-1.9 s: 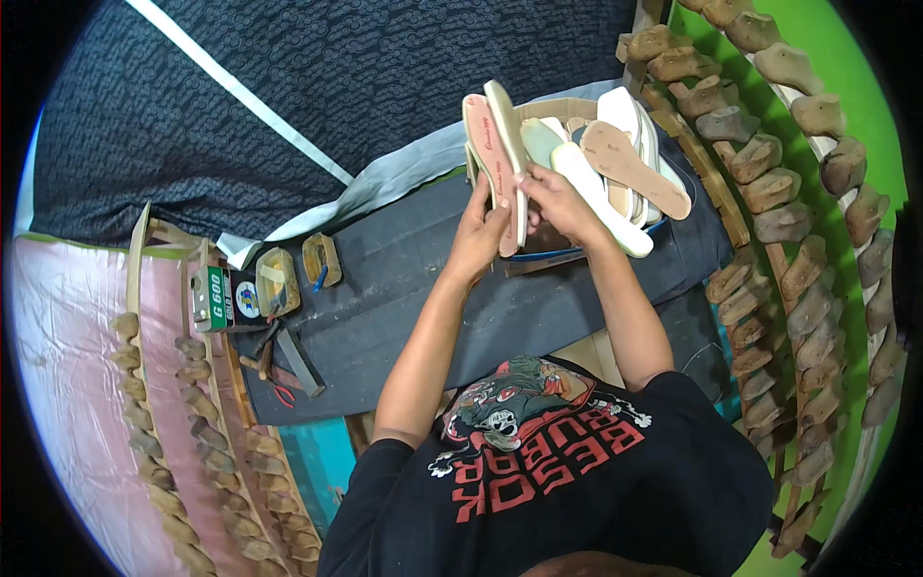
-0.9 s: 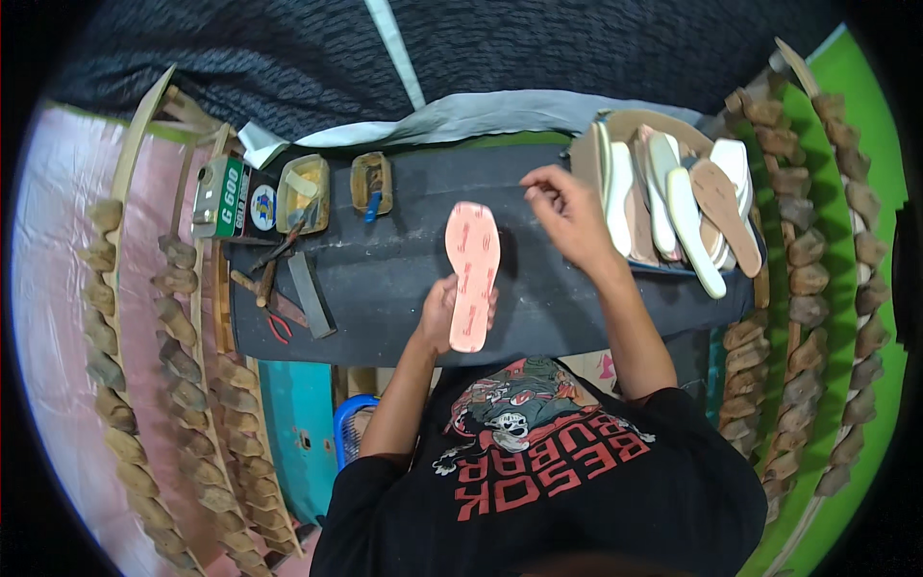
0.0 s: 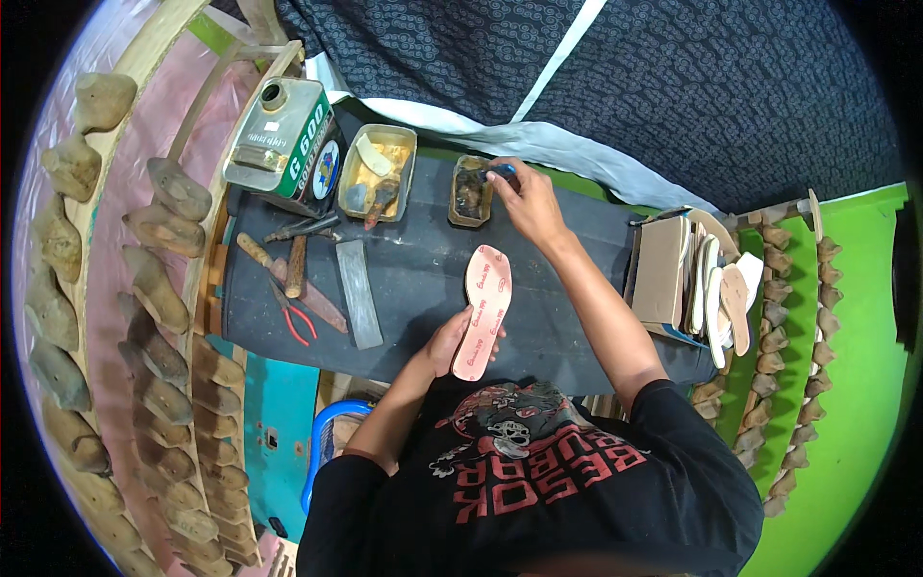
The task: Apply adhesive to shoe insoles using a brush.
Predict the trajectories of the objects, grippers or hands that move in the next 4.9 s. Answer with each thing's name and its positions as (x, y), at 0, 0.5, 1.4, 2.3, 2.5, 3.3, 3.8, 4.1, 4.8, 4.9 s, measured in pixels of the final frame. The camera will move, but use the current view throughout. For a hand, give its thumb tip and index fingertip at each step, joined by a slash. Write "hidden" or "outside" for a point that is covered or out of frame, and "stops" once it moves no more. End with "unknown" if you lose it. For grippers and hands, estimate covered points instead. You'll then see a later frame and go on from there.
pink insole with red print: (483, 312) (495, 310) (486, 313) (504, 311) (519, 316) (563, 324) (564, 324) (565, 332) (555, 330) (552, 317)
blue-handled glue brush: (495, 172) (501, 194) (533, 156) (582, 203) (610, 224) (642, 325) (614, 363) (641, 289) (614, 316) (597, 363)
left hand: (471, 306)/(501, 318) (482, 302)/(511, 318) (472, 306)/(503, 318) (488, 311)/(522, 315) (501, 315)/(536, 321) (544, 327)/(577, 331) (542, 335)/(573, 338) (545, 339)/(578, 341) (530, 328)/(571, 332) (530, 320)/(569, 321)
right hand: (492, 181)/(495, 172) (508, 203)/(511, 188) (537, 172)/(538, 157) (599, 187)/(584, 191) (620, 212)/(607, 216) (631, 329)/(641, 312) (602, 366)/(608, 345) (621, 300)/(636, 280) (602, 330)/(611, 309) (590, 377)/(589, 355)

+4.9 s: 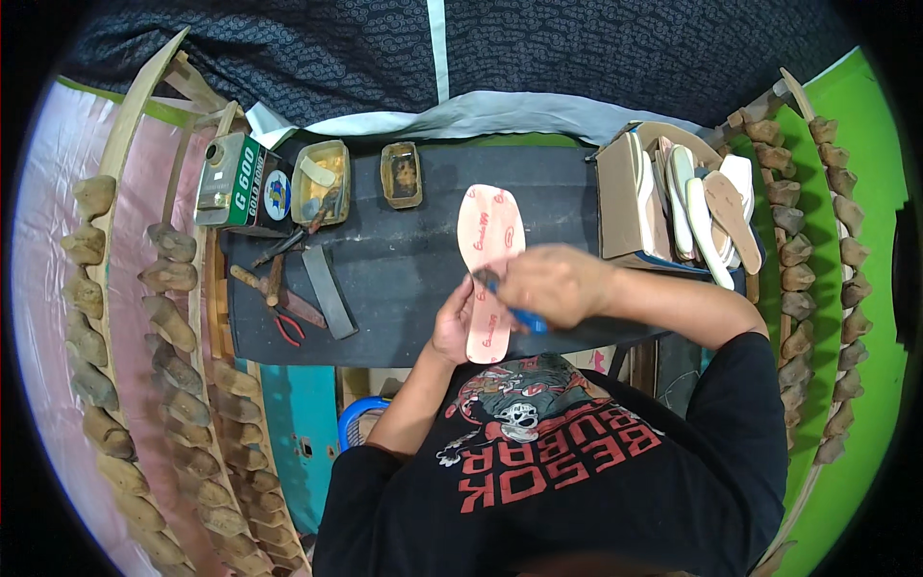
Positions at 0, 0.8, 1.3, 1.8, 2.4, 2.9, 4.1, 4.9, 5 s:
pink insole with red print: (490, 270) (488, 250) (497, 245) (488, 234) (489, 226) (488, 225) (502, 235) (509, 262) (505, 263)
blue-handled glue brush: (511, 301) (509, 353) (515, 275) (540, 208) (532, 243) (527, 306) (539, 293) (553, 154) (547, 179)
left hand: (466, 278)/(511, 270) (464, 252)/(509, 243) (472, 248)/(517, 245) (458, 235)/(507, 229) (458, 228)/(503, 220) (470, 224)/(518, 220) (475, 239)/(522, 234) (479, 262)/(526, 254) (476, 265)/(522, 255)
right hand: (516, 320)/(499, 295) (514, 362)/(505, 348) (523, 295)/(508, 272) (530, 231)/(528, 207) (524, 262)/(521, 237) (528, 320)/(517, 295) (536, 303)/(527, 279) (545, 173)/(552, 160) (538, 193)/(545, 178)

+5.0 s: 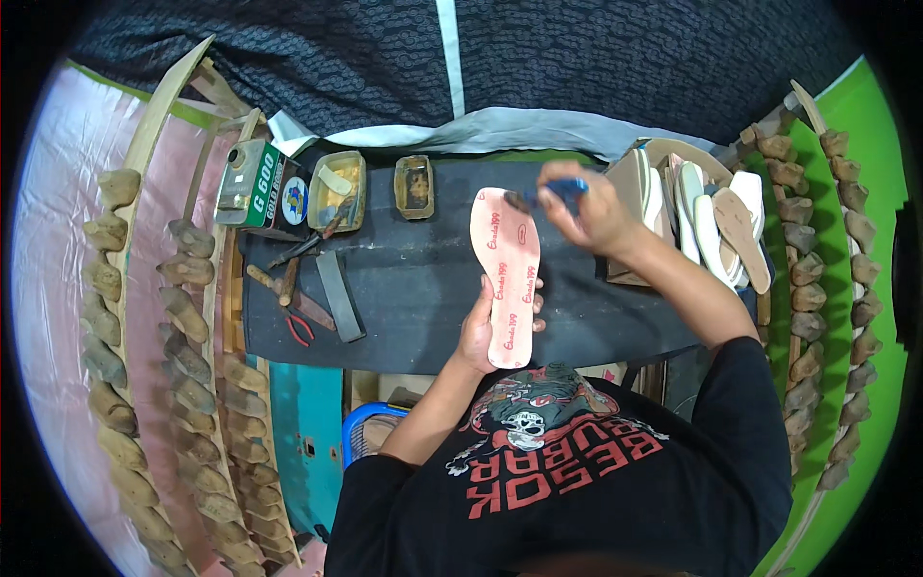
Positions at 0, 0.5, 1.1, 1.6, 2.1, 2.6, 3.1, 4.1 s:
pink insole with red print: (509, 276) (441, 292) (389, 290) (427, 302) (460, 335) (419, 425) (407, 481) (406, 457)
blue-handled glue brush: (547, 193) (432, 160) (421, 204) stops
left hand: (480, 276)/(526, 269) (416, 295)/(455, 280) (366, 293)/(401, 274) (400, 309)/(436, 288) (492, 385)/(459, 354) (459, 444)/(433, 427) (447, 489)/(427, 484) (433, 492)/(421, 489)
right hand: (539, 207)/(546, 192) (436, 164)/(440, 155) (434, 216)/(420, 198) (465, 245)/(465, 239) (485, 363)/(474, 340) (454, 427)/(446, 420) (448, 488)/(442, 482) (457, 449)/(456, 443)

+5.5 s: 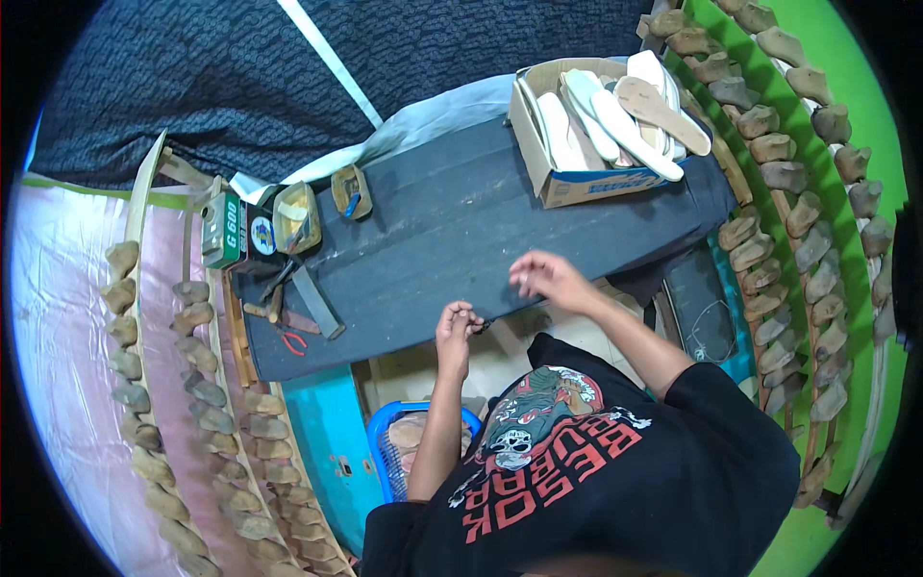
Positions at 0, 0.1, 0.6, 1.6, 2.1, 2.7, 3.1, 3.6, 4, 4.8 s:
blue-handled glue brush: (352, 202) (352, 202) (352, 202) (352, 202) (352, 202) (352, 207) (345, 173) (333, 151) (330, 153) (339, 156)
plain tan insole: (532, 121) (532, 121) (532, 121) (450, 210) (440, 265) (411, 281) (408, 277) (396, 280) (387, 282) (393, 259)
left hand: (462, 314)/(467, 311) (474, 280)/(480, 276) (499, 241)/(503, 234) (435, 203)/(463, 195) (398, 249)/(443, 241) (376, 272)/(411, 256) (371, 269)/(411, 253) (362, 273)/(395, 255) (353, 277)/(385, 256) (354, 248)/(395, 236)
right hand: (522, 284)/(514, 279) (551, 198)/(544, 191) (541, 144)/(549, 124) (474, 232)/(457, 195) (425, 222)/(424, 207) (365, 217)/(355, 199) (350, 177)/(355, 168) (340, 159)/(341, 148) (340, 163)/(338, 152) (345, 145)/(346, 140)

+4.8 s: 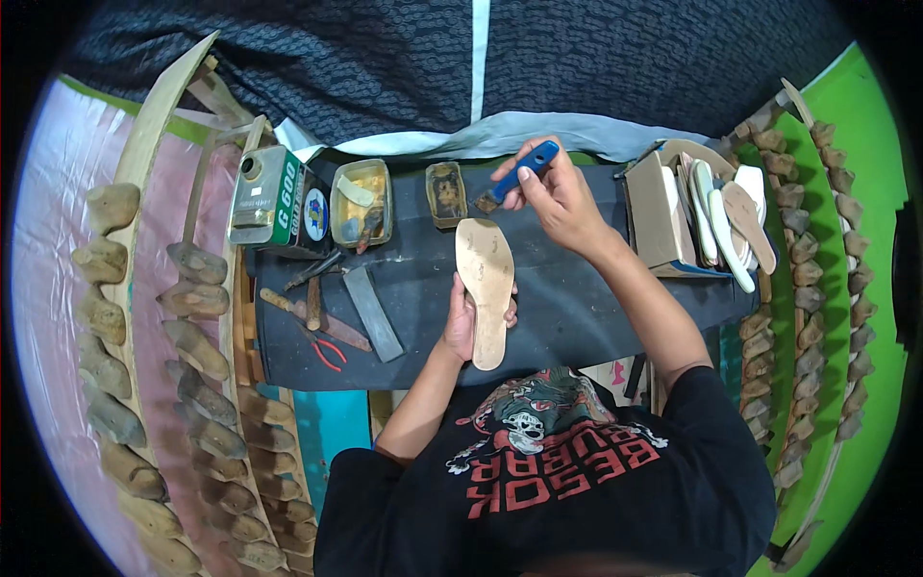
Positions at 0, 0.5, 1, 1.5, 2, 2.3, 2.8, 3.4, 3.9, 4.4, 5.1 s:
blue-handled glue brush: (518, 176) (526, 191) (522, 208) (527, 225) (523, 235) (518, 286) (534, 297) (539, 317) (559, 300) (569, 271) (565, 297)
plain tan insole: (487, 290) (505, 293) (501, 292) (497, 293) (501, 294) (499, 290) (494, 286) (499, 289) (504, 289) (522, 299) (521, 293)
left hand: (454, 271)/(508, 272) (473, 274)/(527, 278) (468, 274)/(521, 276) (463, 274)/(520, 280) (470, 276)/(522, 277) (466, 271)/(514, 270) (459, 270)/(513, 270) (462, 270)/(520, 270) (468, 270)/(529, 276) (490, 279)/(548, 291) (489, 273)/(544, 284)
right hand: (526, 165)/(524, 157) (523, 193)/(530, 173) (516, 215)/(523, 189) (520, 235)/(527, 208) (516, 247)/(522, 218) (513, 295)/(509, 272) (531, 304)/(526, 282) (538, 321)/(534, 303) (557, 310)/(556, 297) (566, 280)/(576, 263) (557, 298)/(574, 274)

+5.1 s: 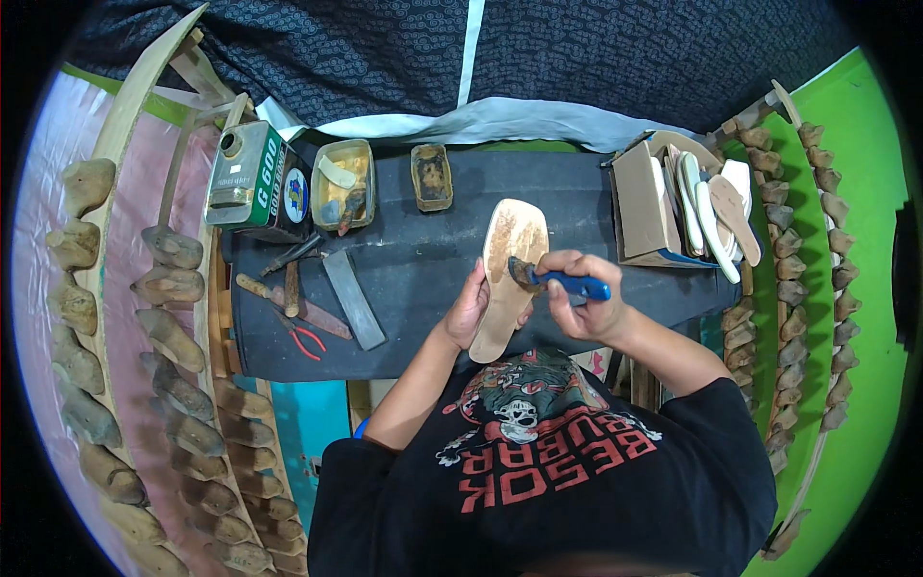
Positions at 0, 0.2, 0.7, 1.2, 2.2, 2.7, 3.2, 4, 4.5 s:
blue-handled glue brush: (560, 281) (584, 213) (574, 209) (512, 201) (438, 152) (451, 146) (512, 181) (574, 318) (629, 313)
plain tan insole: (508, 278) (516, 280) (512, 278) (484, 281) (449, 290) (452, 282) (466, 263) (522, 273) (565, 280)
left hand: (474, 257)/(531, 269) (482, 257)/(540, 272) (479, 255)/(538, 266) (452, 258)/(508, 266) (414, 276)/(465, 268) (415, 269)/(466, 259) (436, 254)/(483, 246) (495, 260)/(534, 253) (541, 269)/(572, 261)
right hand: (549, 283)/(568, 258) (578, 216)/(605, 190) (570, 214)/(588, 189) (512, 206)/(518, 179) (439, 152)/(447, 143) (458, 148)/(463, 135) (512, 177)/(519, 149) (573, 321)/(585, 297) (624, 314)/(642, 294)

